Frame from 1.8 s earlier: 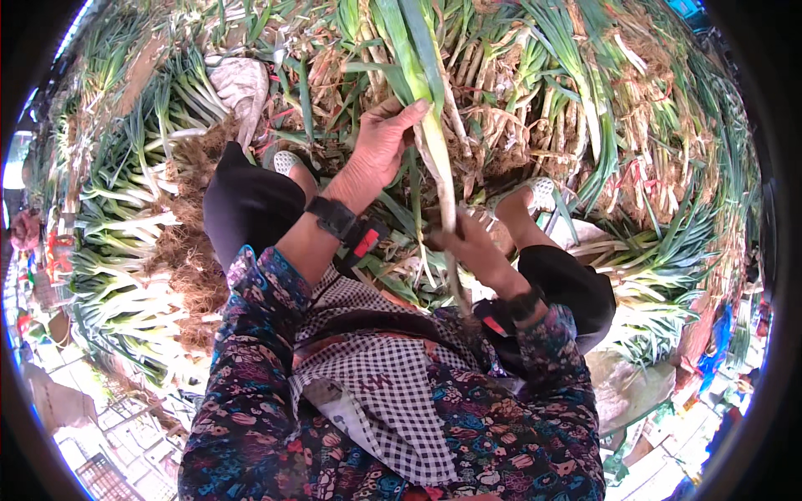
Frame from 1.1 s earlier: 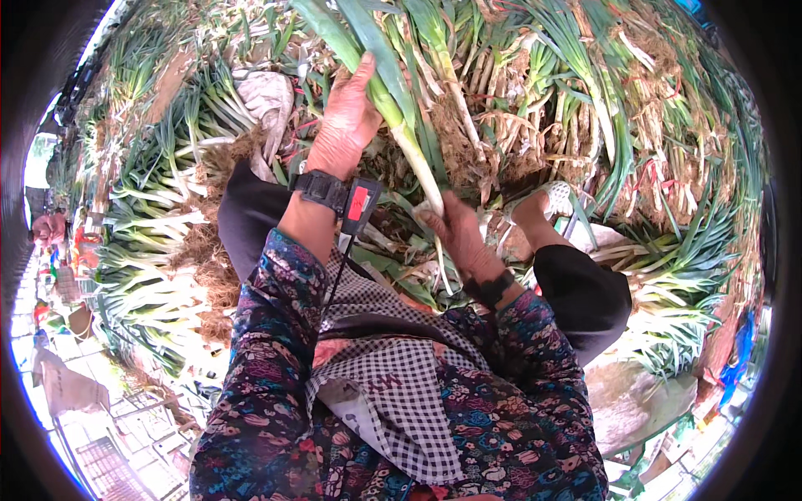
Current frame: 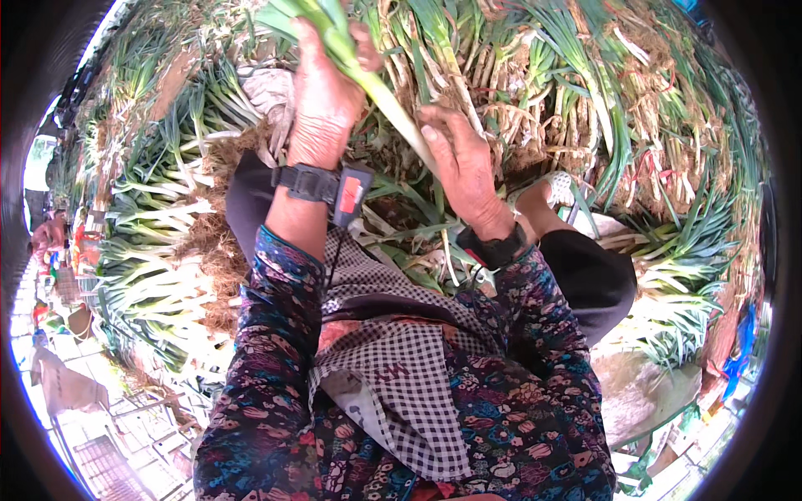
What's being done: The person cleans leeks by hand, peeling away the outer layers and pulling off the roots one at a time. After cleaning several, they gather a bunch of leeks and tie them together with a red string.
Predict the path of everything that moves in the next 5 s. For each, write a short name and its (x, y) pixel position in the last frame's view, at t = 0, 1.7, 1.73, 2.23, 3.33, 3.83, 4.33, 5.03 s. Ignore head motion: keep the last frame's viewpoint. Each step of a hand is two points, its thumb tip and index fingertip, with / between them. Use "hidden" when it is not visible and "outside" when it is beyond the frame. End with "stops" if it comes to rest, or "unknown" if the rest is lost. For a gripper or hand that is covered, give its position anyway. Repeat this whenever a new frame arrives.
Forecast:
slender leek with long white stalk: (382, 98) (429, 104) (428, 105) (449, 104) (360, 101) (336, 96) (361, 102) (343, 124)
left hand: (301, 22)/(354, 4) (424, 129)/(416, 119) (427, 132)/(417, 122) (442, 171)/(438, 151) (311, 33)/(346, 27) (258, 28)/(287, 19) (301, 33)/(324, 33) (269, 57)/(281, 56)
right hand: (429, 136)/(433, 117) (421, 161)/(431, 144) (422, 159)/(432, 144) (438, 161)/(446, 142) (410, 164)/(407, 143) (483, 274)/(485, 272) (390, 162)/(388, 141) (495, 285)/(494, 288)

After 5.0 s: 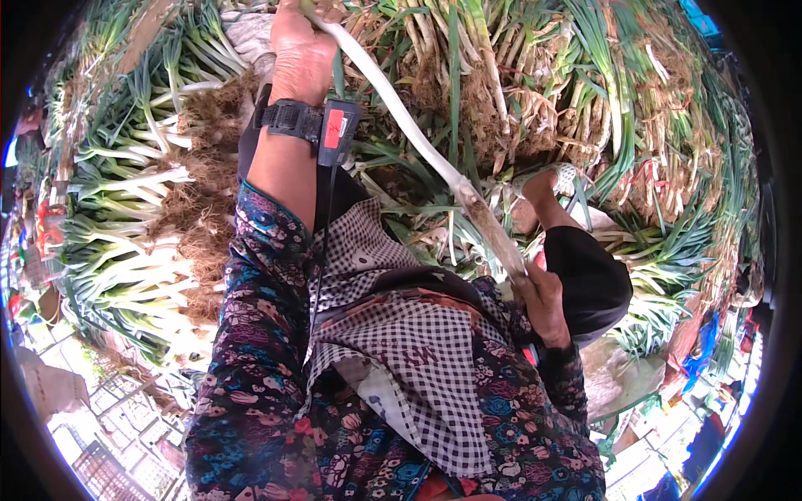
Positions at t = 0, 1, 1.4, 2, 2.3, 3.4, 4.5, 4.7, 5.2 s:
slender leek with long white stalk: (382, 88) (361, 88) (595, 120) hidden hidden hidden hidden hidden hidden
leek with fanned green leaves: hidden hidden hidden (455, 33) (445, 28) (567, 168) (543, 99) (545, 108) (551, 95)
left hand: outside (291, 5)/(302, 9) (595, 73)/(603, 86) (477, 70)/(455, 48) (468, 64)/(447, 54) (540, 113)/(537, 117) (531, 75)/(519, 40) (553, 118)/(539, 73) (554, 146)/(554, 141)
right hand: (519, 280)/(518, 284) (451, 219)/(451, 208) (558, 184)/(552, 169) (646, 301)/(647, 301) (634, 212)/(631, 207) (559, 211)/(540, 200) (503, 183)/(503, 172) (497, 192)/(498, 183) (520, 169)/(528, 161)

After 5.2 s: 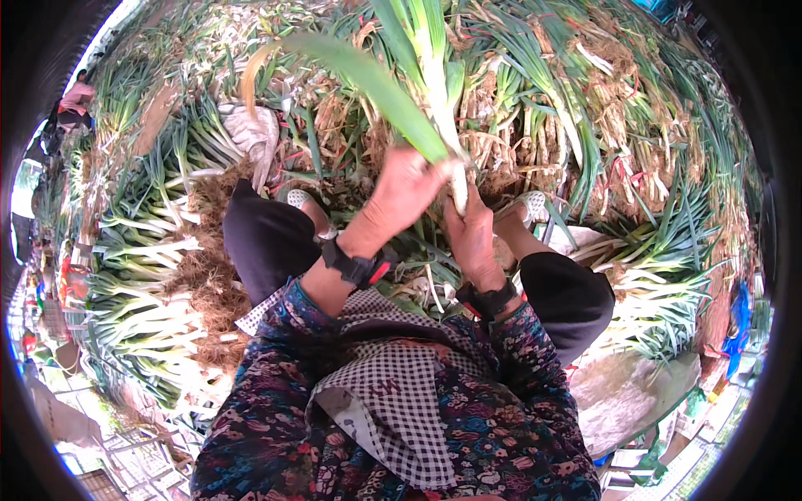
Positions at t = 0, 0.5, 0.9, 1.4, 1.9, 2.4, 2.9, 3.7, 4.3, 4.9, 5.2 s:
leek with fanned green leaves: (445, 125) (425, 131) (428, 137) (367, 148) (362, 158) (377, 160) (355, 158) (356, 146) (336, 147) (332, 158) (314, 165)
left hand: (454, 166)/(453, 162) (332, 95)/(328, 88) (277, 69)/(284, 78) (337, 86)/(354, 84) (336, 87)/(355, 87) (380, 103)/(385, 94) (329, 80)/(358, 82) (334, 76)/(339, 69) (274, 81)/(293, 79) (269, 77)/(291, 66) (225, 90)/(241, 68)
right hand: (449, 199)/(456, 190) (434, 218)/(435, 209) (427, 240)/(428, 231) (402, 245)/(395, 236) (380, 158)/(381, 145) (387, 161)/(384, 149) (416, 245)/(425, 231) (386, 198)/(385, 190) (408, 235)/(411, 227) (363, 186)/(357, 180) (448, 256)/(452, 260)

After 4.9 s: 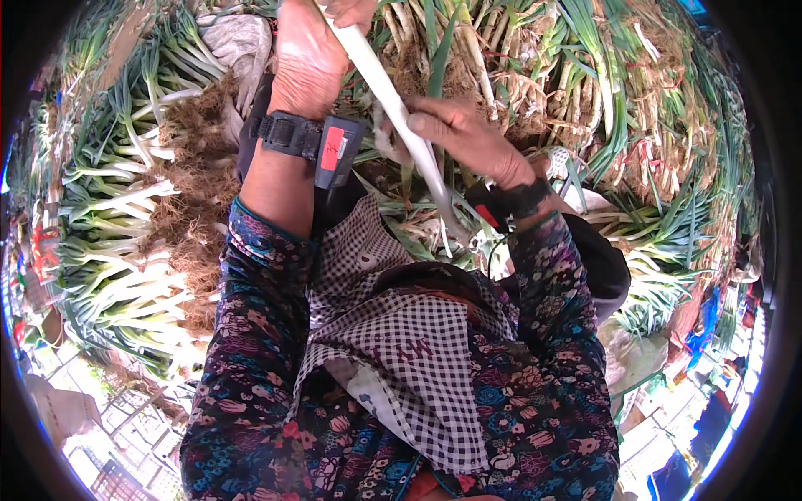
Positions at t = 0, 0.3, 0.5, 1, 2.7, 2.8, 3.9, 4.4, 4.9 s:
leek with fanned green leaves: (382, 85) (347, 89) (344, 77) (342, 81) hidden hidden hidden hidden hidden
thick leek with broad green leaves: (477, 56) (477, 56) (477, 56) (477, 56) (469, 65) (465, 68) (526, 127) (473, 93) (504, 101)
left hand: outside outside outside outside (490, 132)/(501, 128) (491, 142)/(503, 138) (463, 8)/(474, 5) outside (513, 73)/(488, 27)
right hand: (418, 127)/(402, 114) (474, 205)/(476, 209) (491, 221)/(494, 219) (432, 178)/(441, 166) (544, 127)/(528, 122) (528, 118)/(511, 116) (564, 98)/(548, 99) (478, 200)/(476, 181) (473, 214)/(477, 200)

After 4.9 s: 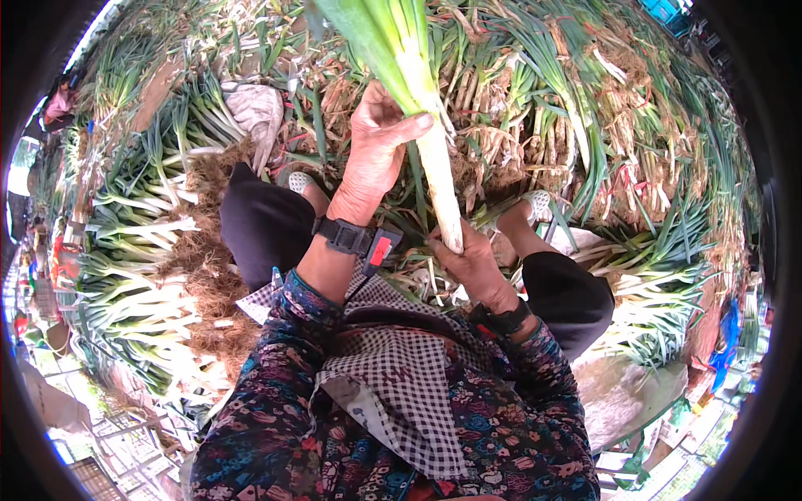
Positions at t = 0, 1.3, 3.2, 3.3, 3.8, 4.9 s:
thick leek with broad green leaves: (431, 140) (513, 124) (431, 109) (436, 111) (425, 122) (382, 118)
left hand: (430, 117)/(410, 86) (418, 174)/(406, 152) (483, 197)/(482, 191) (450, 169)/(441, 154) (423, 113)/(409, 120) (325, 43)/(360, 41)
right hand: (434, 245)/(438, 234) (477, 176)/(478, 180) (471, 199)/(486, 173) (474, 199)/(487, 175) (460, 198)/(470, 173) (408, 189)/(411, 164)

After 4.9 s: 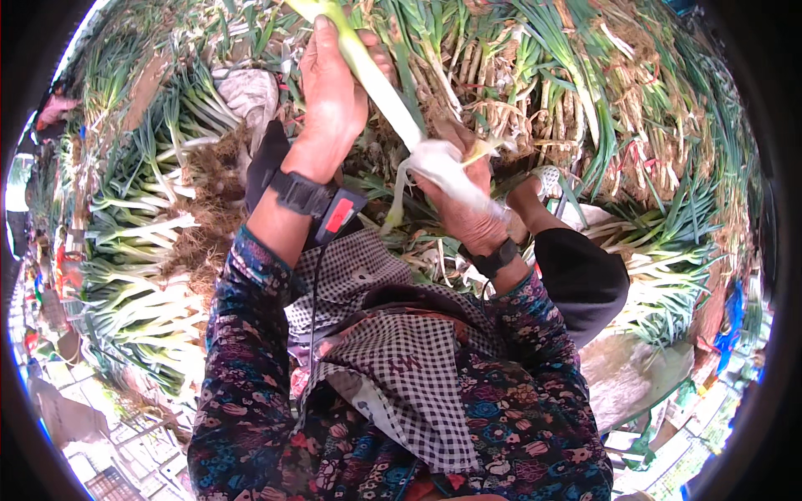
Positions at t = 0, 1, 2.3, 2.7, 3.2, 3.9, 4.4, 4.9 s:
thick leek with broad green leaves: (386, 98) (353, 117) (357, 95) (365, 115) (371, 121) (362, 133) (326, 104) (395, 136)
left hand: (318, 19)/(357, 16) (278, 28)/(324, 18) (285, 31)/(316, 32) (296, 35)/(317, 34) (311, 31)/(302, 38) (249, 44)/(255, 44) (297, 42)/(297, 46) (369, 68)/(367, 74)
right hand: (417, 172)/(419, 145) (389, 165)/(382, 155) (385, 131)/(393, 120) (389, 148)/(399, 134) (423, 144)/(431, 143) (443, 220)/(442, 197) (397, 208)/(397, 196) (492, 305)/(485, 300)

